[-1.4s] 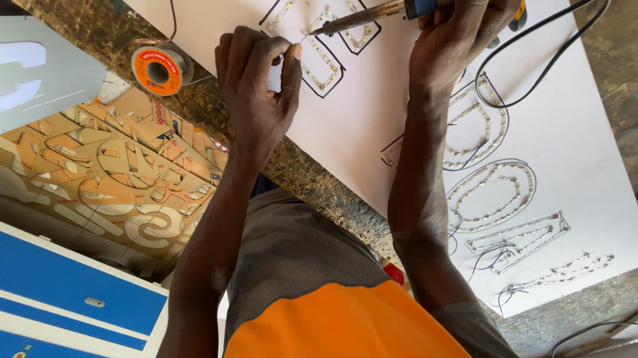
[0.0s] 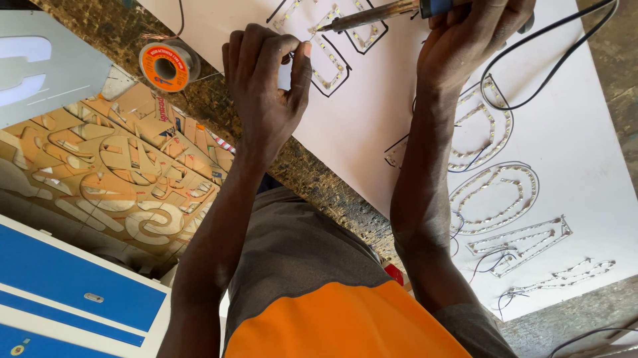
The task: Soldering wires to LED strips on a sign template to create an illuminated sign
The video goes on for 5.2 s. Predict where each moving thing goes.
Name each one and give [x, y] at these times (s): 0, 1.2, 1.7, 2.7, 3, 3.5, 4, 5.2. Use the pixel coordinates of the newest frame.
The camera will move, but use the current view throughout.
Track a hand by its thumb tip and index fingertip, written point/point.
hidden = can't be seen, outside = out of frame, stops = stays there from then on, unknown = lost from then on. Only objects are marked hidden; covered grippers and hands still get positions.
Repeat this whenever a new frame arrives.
blue-handled soldering iron: [434, 5] outside [618, 72] [587, 74] [534, 30] [441, 13] [432, 7] [433, 8]
short black wire: hidden [419, 98] [419, 98] [411, 81] [278, 61] [294, 54] stops
left hand: [305, 43]/[296, 54] [335, 91]/[336, 88] [405, 55]/[424, 46] [431, 79]/[434, 79] [312, 46]/[310, 47] [304, 49]/[303, 48] [309, 42]/[305, 46] [306, 48]/[304, 45]
right hand: outside outside outside/[631, 73] [626, 97]/[607, 73] [604, 42]/[561, 33] outside/[468, 0] outside outside

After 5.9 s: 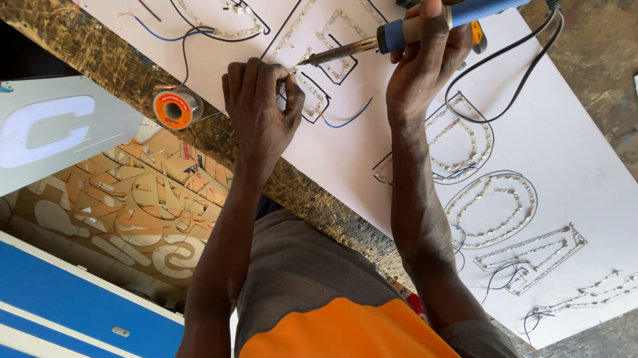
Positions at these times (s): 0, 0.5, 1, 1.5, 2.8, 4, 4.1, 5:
blue-handled soldering iron: [392, 37] [399, 35] [480, 30] [485, 22] outside outside outside outside
orange and black pliers: [475, 34] [475, 34] [475, 34] [475, 34] [475, 34] [338, 109] [333, 119] [328, 123]
short black wire: [281, 87] [282, 86] [257, 99] stops
short blue wire: [351, 119] [351, 119] [362, 115] [350, 106] [292, 17] [321, 57] [323, 59] [316, 64]
left hand: [287, 81]/[285, 80] [287, 82]/[285, 81] [364, 118]/[357, 109] [349, 110]/[349, 104] [288, 20]/[293, 15] [307, 53]/[317, 52] [304, 55]/[314, 55] [302, 63]/[313, 59]
right hand: [435, 2]/[414, 27] [447, 6]/[425, 28] [526, 26]/[509, 45] [533, 13]/[501, 47] [363, 145]/[384, 153] [337, 114]/[329, 90] [333, 117]/[325, 92] [332, 118]/[327, 95]

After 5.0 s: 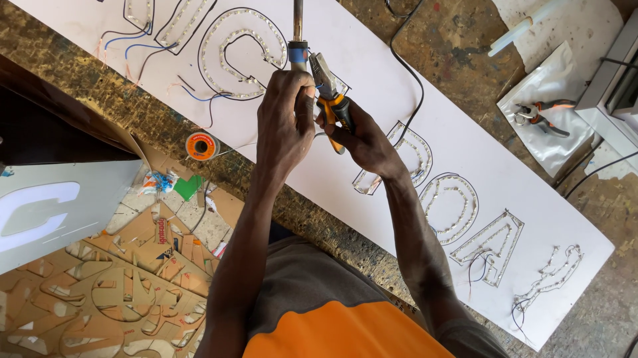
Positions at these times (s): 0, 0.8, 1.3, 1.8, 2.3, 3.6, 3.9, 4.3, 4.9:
blue-handled soldering iron: [298, 54] [301, 56] [296, 56] [309, 57] [378, 50] [362, 85] [351, 86] [348, 88] [346, 90]
orange and black pliers: [332, 101] [333, 107] [379, 75] stops
short blue wire: [315, 87] [316, 95] [311, 90] [331, 88] [289, 112] [278, 123] [278, 123] [280, 128] [280, 128]
left hand: [308, 86]/[313, 85] [307, 98]/[314, 94] [305, 91]/[310, 94] [326, 91]/[330, 88] [289, 108]/[295, 106] [284, 118]/[283, 117] [284, 118]/[282, 117] [283, 122]/[284, 118] [282, 122]/[284, 121]
right hand: [324, 126]/[319, 114] [317, 135]/[330, 115] [370, 99]/[389, 71] [319, 157]/[328, 114] [398, 106]/[411, 69] [393, 63]/[372, 79] [381, 64]/[363, 79] [376, 64]/[360, 81] [374, 67]/[359, 82]

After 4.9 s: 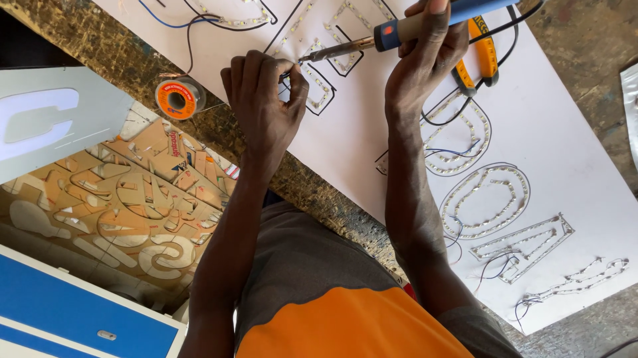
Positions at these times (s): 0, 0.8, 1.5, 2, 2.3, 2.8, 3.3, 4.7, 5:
blue-handled soldering iron: [388, 36] [394, 34] [398, 30] [423, 11] outside [501, 38] [472, 97] [623, 244] outside
orange solder spool: [179, 98] [179, 98] [179, 98] [179, 98] [179, 98] [179, 98] [180, 98] hidden [336, 192]
left hand: [288, 71]/[289, 72] [289, 71]/[288, 70] [287, 71]/[288, 71] [287, 70]/[288, 71] [285, 69]/[286, 72] [285, 73]/[285, 74] [215, 112]/[192, 97] [376, 197]/[376, 192] [405, 158]/[403, 147]
right hand: [444, 4]/[413, 22] [451, 7]/[419, 21] [460, 0]/[423, 17] outside/[451, 1] outside/[547, 3] [557, 55]/[502, 71] [524, 114]/[492, 92] outside/[614, 255] outside

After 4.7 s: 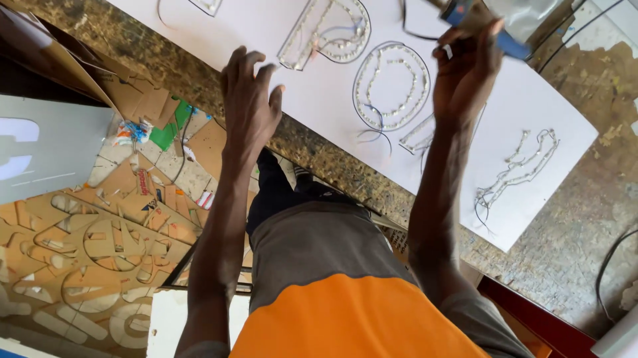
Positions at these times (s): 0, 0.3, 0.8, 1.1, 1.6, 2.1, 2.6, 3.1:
blue-handled soldering iron: [459, 12] [539, 15] outside outside [367, 10] [449, 22] outside [365, 8]
short black wire: [334, 42] [334, 42] [339, 37] [329, 40] [323, 45] [279, 81] [268, 70] [267, 66]
short blue wire: [339, 28] [339, 28] [339, 28] [329, 27] [354, 69] [356, 45] stops
left hand: [280, 87]/[274, 74] [302, 56]/[294, 40] [308, 55]/[310, 49] [313, 54]/[318, 41] [296, 70]/[301, 68] [287, 68]/[288, 66] [277, 56]/[281, 54] [275, 51]/[276, 49]
right hand: [500, 25]/[465, 35] [565, 23]/[545, 1] [436, 26]/[430, 2] outside [396, 27]/[386, 10] [476, 41]/[464, 20] [417, 1]/outside outside

